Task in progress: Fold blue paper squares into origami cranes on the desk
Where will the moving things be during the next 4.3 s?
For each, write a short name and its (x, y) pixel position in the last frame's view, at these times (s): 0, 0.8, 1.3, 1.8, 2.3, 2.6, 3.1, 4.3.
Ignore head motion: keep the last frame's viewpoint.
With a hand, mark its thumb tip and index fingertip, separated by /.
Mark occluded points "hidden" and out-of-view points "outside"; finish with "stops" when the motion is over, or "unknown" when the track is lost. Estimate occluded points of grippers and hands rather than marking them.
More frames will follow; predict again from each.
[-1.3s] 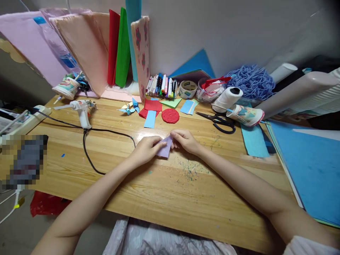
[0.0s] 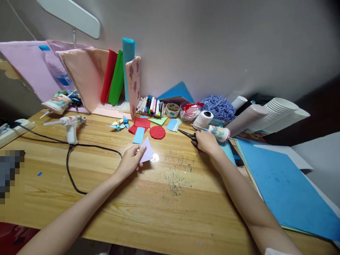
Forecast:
folded lavender paper: (147, 151) (136, 140) (133, 139) (133, 140) (134, 139) (133, 139) (134, 140) (136, 144)
black scissors: (193, 137) (153, 158) (148, 164) stops
left hand: (147, 147)/(144, 154) (141, 142)/(139, 149) (138, 142)/(138, 148) (139, 142)/(138, 147) (139, 142)/(138, 147) (139, 142)/(138, 148) (139, 142)/(138, 148) (142, 144)/(142, 150)
right hand: (198, 140)/(197, 138) (160, 150)/(148, 167) (157, 157)/(145, 172) (157, 157)/(145, 173) (154, 161)/(149, 173) (156, 159)/(149, 171) (157, 161)/(147, 175) (150, 164)/(154, 172)

